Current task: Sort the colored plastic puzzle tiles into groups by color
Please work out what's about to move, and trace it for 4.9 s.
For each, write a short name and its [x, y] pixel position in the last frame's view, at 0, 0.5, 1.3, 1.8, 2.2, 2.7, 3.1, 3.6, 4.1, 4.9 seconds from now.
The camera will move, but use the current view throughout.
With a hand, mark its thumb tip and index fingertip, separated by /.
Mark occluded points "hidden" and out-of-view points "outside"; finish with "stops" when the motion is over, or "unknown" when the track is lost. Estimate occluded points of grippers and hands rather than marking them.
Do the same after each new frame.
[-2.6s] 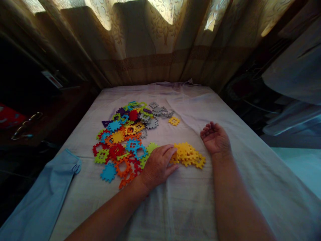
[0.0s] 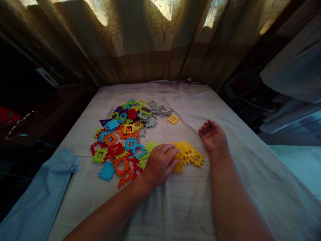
yellow cutout square tile: [128, 129] [128, 129] [127, 129] [148, 129] [178, 152] [181, 155] stops
yellow lattice tile: [137, 125] [137, 125] [137, 125] [137, 125] [137, 125] [137, 125] [139, 125] [138, 125] [140, 126] [165, 132]
left hand: [176, 160]/[179, 151] [152, 138]/[154, 133] [123, 134]/[124, 132] [144, 135]/[145, 134] [176, 159]/[179, 157] [178, 162]/[181, 158] [143, 134]/[143, 128] [140, 135]/[141, 129] [142, 136]/[142, 135] [160, 143]/[163, 137]

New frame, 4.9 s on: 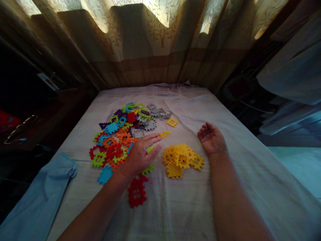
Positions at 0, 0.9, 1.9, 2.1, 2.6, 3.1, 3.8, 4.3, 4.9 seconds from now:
yellow lattice tile: [165, 135] [184, 157] [184, 157] [184, 157] [184, 157] hidden hidden hidden hidden
yellow puzzle tile: hidden [122, 121] hidden hidden hidden [168, 140] [173, 151] stops
left hand: [159, 146]/[162, 140] [163, 151]/[166, 144] [131, 122]/[128, 124] [135, 117]/[133, 114] [134, 114]/[132, 116] [168, 141]/[170, 139] [168, 139]/[169, 138] [144, 121]/[144, 121] [146, 121]/[144, 121]

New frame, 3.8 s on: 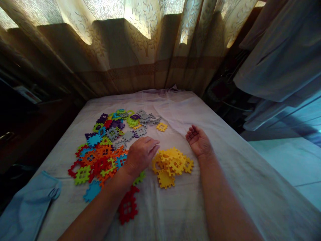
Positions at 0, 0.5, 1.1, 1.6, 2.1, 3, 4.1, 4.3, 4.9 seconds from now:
small yellow tile: [136, 126] [138, 126] [137, 124] [163, 144] [163, 150] hidden hidden hidden hidden
yellow window square tile: [161, 127] [161, 127] [161, 127] [161, 127] [163, 127] [172, 147] [172, 149] hidden hidden
pile of yellow tiles: [172, 164] [172, 164] [172, 164] [172, 164] [172, 164] [172, 164] [172, 164] [169, 164] [182, 144]
left hand: [158, 145]/[159, 144] [135, 129]/[134, 128] [136, 129]/[135, 129] [159, 150]/[160, 149] [157, 133]/[160, 130] [171, 148]/[171, 145] [141, 164]/[141, 154] stops
right hand: [193, 127]/[194, 127] [193, 127]/[194, 126] [193, 126]/[193, 126] [193, 126]/[194, 127] [193, 126]/[194, 127] [191, 125]/[192, 126] [185, 117]/[184, 117] [169, 163]/[168, 145] [168, 153]/[166, 145]

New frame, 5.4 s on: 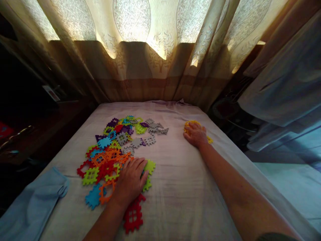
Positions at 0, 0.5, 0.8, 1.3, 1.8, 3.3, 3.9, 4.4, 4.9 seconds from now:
red window square tile: [133, 218] [133, 218] [133, 218] [134, 190] [134, 185] [157, 188] [187, 180] stops
left hand: [147, 171]/[147, 162] [147, 171]/[148, 162] [147, 169]/[147, 163] [139, 194]/[133, 171] [123, 204]/[127, 190] [126, 209]/[132, 196] [126, 211]/[132, 195] [127, 211]/[133, 198] [127, 211]/[134, 200]
right hand: [185, 132]/[184, 128] [180, 141]/[178, 135] [160, 171]/[158, 161] [159, 183]/[156, 176] [164, 181]/[158, 177] [156, 190]/[158, 177] [186, 180]/[188, 171] [184, 179]/[187, 168] [183, 180]/[185, 167]

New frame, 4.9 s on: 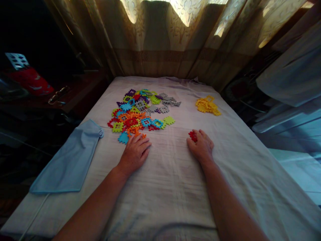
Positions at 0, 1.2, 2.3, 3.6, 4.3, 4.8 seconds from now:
red cutout square tile: hidden [154, 128] [160, 121] [194, 133] stops
red triangle tile: [152, 128] [152, 128] [152, 128] [152, 128] [152, 134] [154, 136]
left hand: [148, 150]/[152, 145] [148, 149]/[152, 145] [125, 132]/[126, 128] [126, 132]/[128, 129] stops
right hand: [190, 138]/[193, 131] [171, 132]/[169, 126] [160, 124]/[163, 118] [164, 138]/[160, 134] [153, 138]/[154, 139] [155, 141]/[157, 139]

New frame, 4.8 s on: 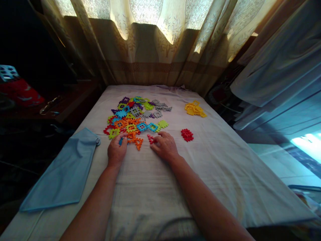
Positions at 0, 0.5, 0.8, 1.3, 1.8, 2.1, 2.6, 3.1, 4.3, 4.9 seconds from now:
red triangle tile: [151, 139] [179, 129] [187, 131] [183, 126] [181, 121] [181, 121] [181, 121] [181, 121] hidden hidden
red square tile: hidden hidden hidden hidden hidden hidden [139, 133] [147, 134] [182, 122] [182, 121]
solid blue square tile: [121, 141] [121, 142] [121, 141] [121, 142] [123, 142] hidden hidden hidden [131, 145] [130, 144]
left hand: [125, 138]/[126, 135] [125, 138]/[127, 136] [125, 138]/[128, 136] [126, 138]/[127, 136] [125, 139]/[128, 136] [132, 142]/[132, 137] [136, 145]/[135, 136] [136, 145]/[135, 136] [135, 143]/[137, 137] [122, 141]/[122, 134]
right hand: [152, 144]/[154, 142] [177, 130]/[178, 132] [184, 132]/[188, 130] [182, 129]/[183, 125] [167, 125]/[165, 123] [139, 137]/[137, 136] [141, 134]/[139, 131] [145, 139]/[147, 136] [183, 126]/[184, 121] [183, 126]/[182, 121]

